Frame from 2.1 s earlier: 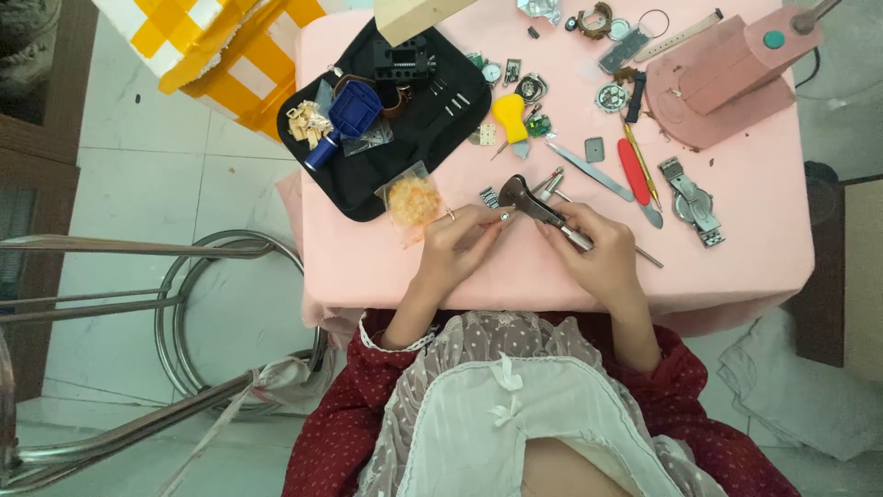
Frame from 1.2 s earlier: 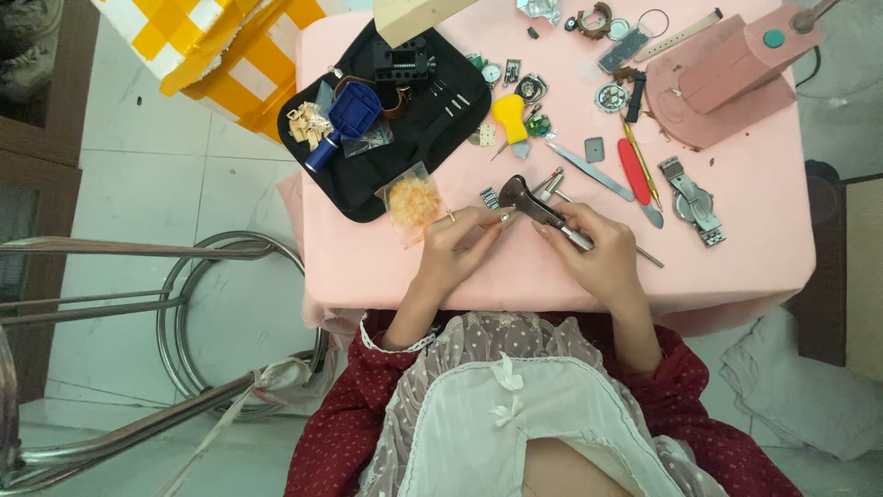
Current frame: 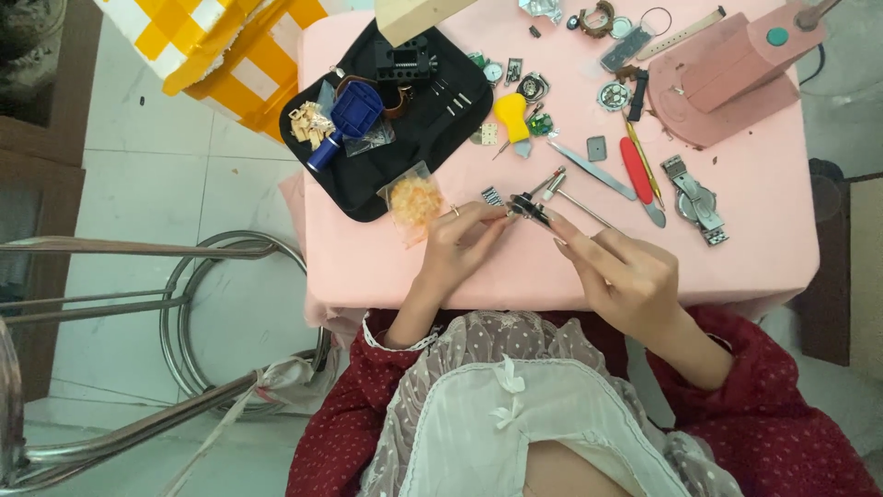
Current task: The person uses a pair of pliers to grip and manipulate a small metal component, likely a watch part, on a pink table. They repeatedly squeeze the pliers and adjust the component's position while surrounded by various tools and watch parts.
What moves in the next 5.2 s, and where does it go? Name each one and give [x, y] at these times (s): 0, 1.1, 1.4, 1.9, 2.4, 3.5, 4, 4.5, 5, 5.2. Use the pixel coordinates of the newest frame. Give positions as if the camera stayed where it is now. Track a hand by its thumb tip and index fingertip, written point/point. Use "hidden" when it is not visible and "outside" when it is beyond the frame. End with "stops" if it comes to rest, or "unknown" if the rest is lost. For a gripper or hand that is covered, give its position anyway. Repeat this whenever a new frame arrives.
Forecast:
dark metal watch case wrench: [538, 214] [519, 209] [524, 218] [483, 189] [483, 188] [557, 241] [558, 239] [558, 237] [560, 228] [555, 235]
left hand: [507, 219]/[510, 214] [506, 218]/[506, 215] [503, 219]/[501, 217] [506, 220]/[509, 213] [507, 220]/[510, 214] [500, 217]/[504, 206] [501, 219]/[504, 208] [500, 216]/[503, 203] [500, 206]/[507, 193] [498, 212]/[503, 200]
right hand: [569, 239]/[549, 222] [556, 233]/[534, 221] [551, 241]/[540, 224] [521, 217]/[499, 197] [518, 219]/[498, 196] [561, 252]/[564, 232] [562, 251]/[569, 234] [559, 250]/[568, 233] [568, 241]/[574, 226] [566, 245]/[570, 232]

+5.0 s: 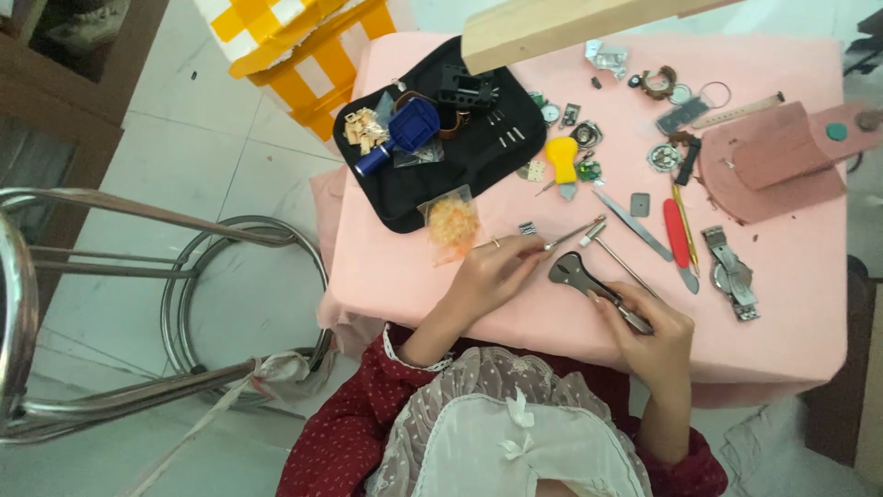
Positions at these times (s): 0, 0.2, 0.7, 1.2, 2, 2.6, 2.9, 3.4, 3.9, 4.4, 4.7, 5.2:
dark metal watch case wrench: [590, 286] [584, 292] [592, 296] [589, 293] [584, 290] [597, 290] [622, 277] [583, 262] [573, 256] [582, 239] [562, 256] [561, 260]
thin metal pin punch with watch link: [574, 233] [569, 239] [578, 242] [571, 239] [565, 239] [578, 239] [579, 243] [590, 238] [586, 238] [561, 252] [583, 239] [581, 240]
left hand: [539, 255]/[549, 244] [535, 261]/[543, 250] [548, 268]/[551, 252] [541, 266]/[544, 250] [534, 263]/[541, 252] [543, 263]/[551, 252] [542, 266]/[551, 258] [539, 265]/[547, 257] [536, 267]/[544, 257] stops
right hand: [596, 300]/[605, 287] [594, 304]/[600, 292] [601, 308]/[616, 299] [596, 306]/[610, 293] [596, 303]/[602, 292] [615, 308]/[613, 292] [624, 292]/[641, 263] [604, 285]/[610, 268] [590, 276]/[598, 258] [596, 263]/[603, 243] [582, 278]/[589, 260] [582, 281]/[591, 265]

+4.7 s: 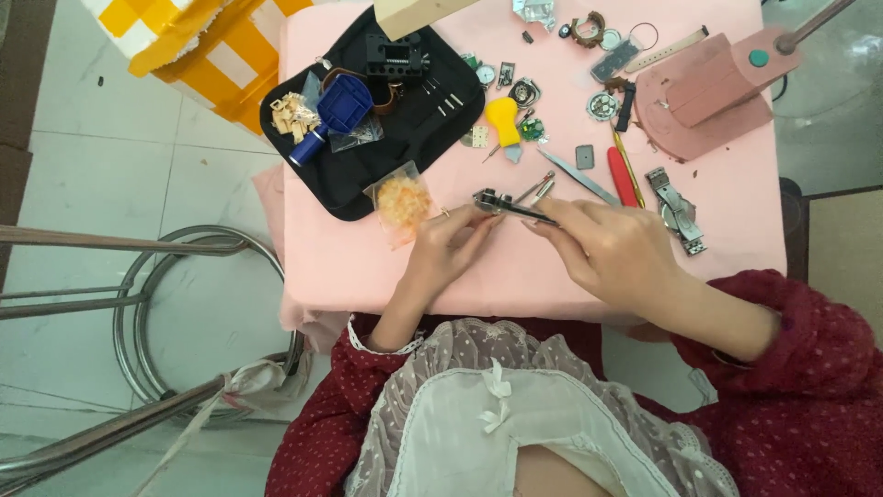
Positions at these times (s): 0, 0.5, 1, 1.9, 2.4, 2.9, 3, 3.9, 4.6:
dark metal watch case wrench: [513, 208] [513, 213] [525, 205] [530, 203] [543, 193] [526, 208] stops
thin metal pin punch with watch link: [534, 189] [533, 191] [537, 187] [540, 183] [515, 204] [538, 185] stops
right hand: [536, 228]/[540, 208] [537, 231]/[543, 214] [544, 222]/[553, 206] [550, 225]/[550, 208] [557, 217]/[562, 201] [551, 231]/[534, 204] stops

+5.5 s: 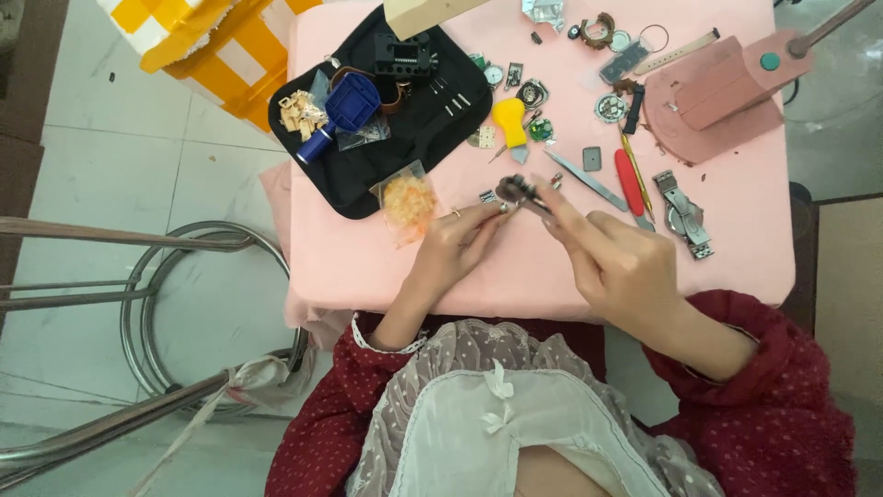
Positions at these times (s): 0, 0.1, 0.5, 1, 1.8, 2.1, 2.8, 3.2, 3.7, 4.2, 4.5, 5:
dark metal watch case wrench: [526, 197] [518, 200] [519, 189] [516, 202] [531, 191] [520, 200] [524, 209] [519, 207] [538, 196] [605, 193] [729, 209] [674, 238]
thin metal pin punch with watch link: [544, 187] [544, 188] [517, 208] [545, 187] [519, 206] [546, 185] [548, 183] [548, 185] [518, 207] [531, 196] stops
right hand: [557, 226]/[542, 197] [550, 229]/[531, 200] [553, 225]/[535, 192] [547, 230]/[525, 196] [563, 222]/[547, 193] [548, 228]/[526, 199] [555, 236]/[539, 208] [552, 233]/[536, 209] [567, 226]/[556, 196] [613, 213]/[622, 174] [707, 224]/[707, 222] [655, 249]/[664, 246]

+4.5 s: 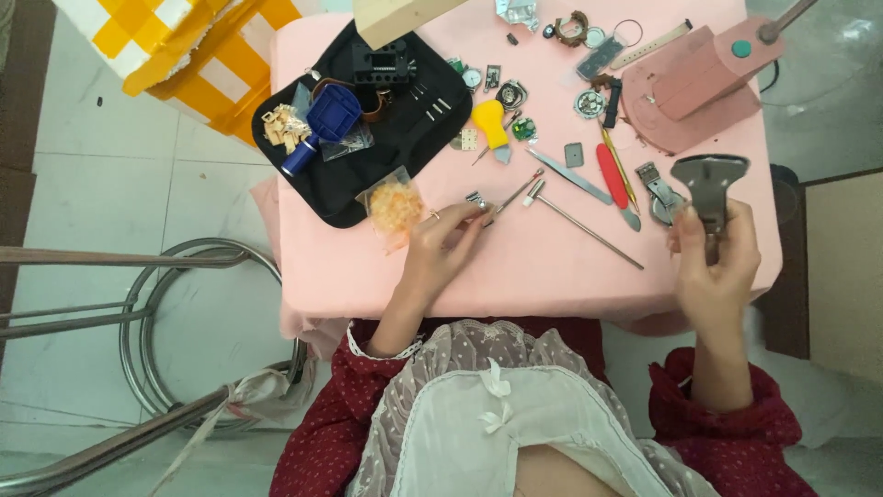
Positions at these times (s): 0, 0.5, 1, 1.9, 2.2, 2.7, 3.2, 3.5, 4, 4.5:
dark metal watch case wrench: [709, 196] [660, 228] [660, 198] [632, 193] [630, 191] [524, 177] [512, 193] [511, 192] [526, 182] [536, 178]
thin metal pin punch with watch link: [516, 192] [517, 196] [500, 198] [500, 198] [500, 198] [500, 198] [495, 214] [496, 214] [512, 213] [517, 214]
right hand: [689, 211]/[689, 210] [642, 239]/[650, 235] [643, 212]/[633, 220] [621, 211]/[612, 212] [618, 210]/[612, 213] [513, 189]/[520, 170] [525, 210]/[517, 187] [524, 206]/[515, 185] [540, 194]/[530, 175] [532, 187]/[538, 164]

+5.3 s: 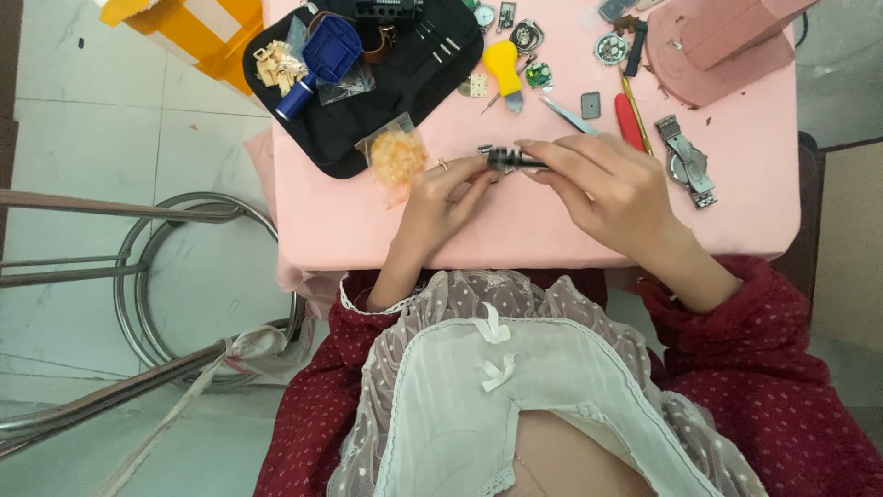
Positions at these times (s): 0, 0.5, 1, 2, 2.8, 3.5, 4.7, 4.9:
dark metal watch case wrench: [517, 162] [553, 147] [545, 158] [517, 159] [496, 144] [487, 146] [484, 148] [529, 146]
right hand: [533, 168]/[524, 142] [555, 163]/[558, 141] [549, 175]/[553, 151] [517, 170]/[531, 150] [508, 160]/[507, 133] [504, 163]/[501, 138] [499, 166]/[496, 141] [530, 158]/[538, 134]

